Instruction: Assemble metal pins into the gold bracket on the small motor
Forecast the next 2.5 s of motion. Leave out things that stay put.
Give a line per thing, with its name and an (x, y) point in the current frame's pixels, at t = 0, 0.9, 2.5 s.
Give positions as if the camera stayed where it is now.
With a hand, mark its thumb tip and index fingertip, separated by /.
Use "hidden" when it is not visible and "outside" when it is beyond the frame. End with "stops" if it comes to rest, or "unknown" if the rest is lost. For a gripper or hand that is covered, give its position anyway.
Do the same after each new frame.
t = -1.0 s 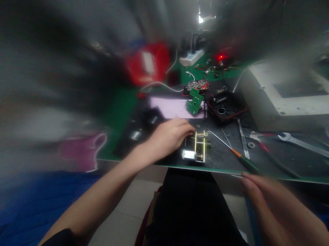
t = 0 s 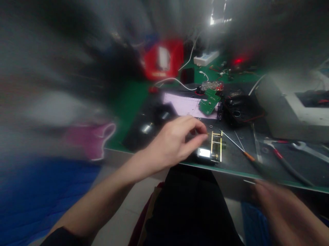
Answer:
small motor with gold bracket: (213, 148) (219, 148) (220, 148)
thin metal pin: (243, 171) (227, 152) (224, 150)
left hand: (205, 137)/(205, 134) (220, 153)/(218, 150) (222, 155)/(218, 152)

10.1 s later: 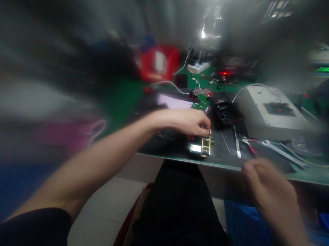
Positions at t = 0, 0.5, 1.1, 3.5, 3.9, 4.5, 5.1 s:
small motor with gold bracket: (203, 145) (207, 133) stops
orange and green screwdriver: hidden (249, 172) (226, 159) (256, 158) (257, 160) (260, 160) (254, 159)
left hand: (209, 135)/(206, 138) (206, 138)/(207, 138) (204, 140)/(207, 139) stops
right hand: (245, 166)/(246, 176) (233, 166)/(233, 171) (211, 154)/(213, 144) (275, 159)/(277, 159) (275, 165)/(281, 159) (280, 164)/(281, 161) (274, 158)/(271, 157)

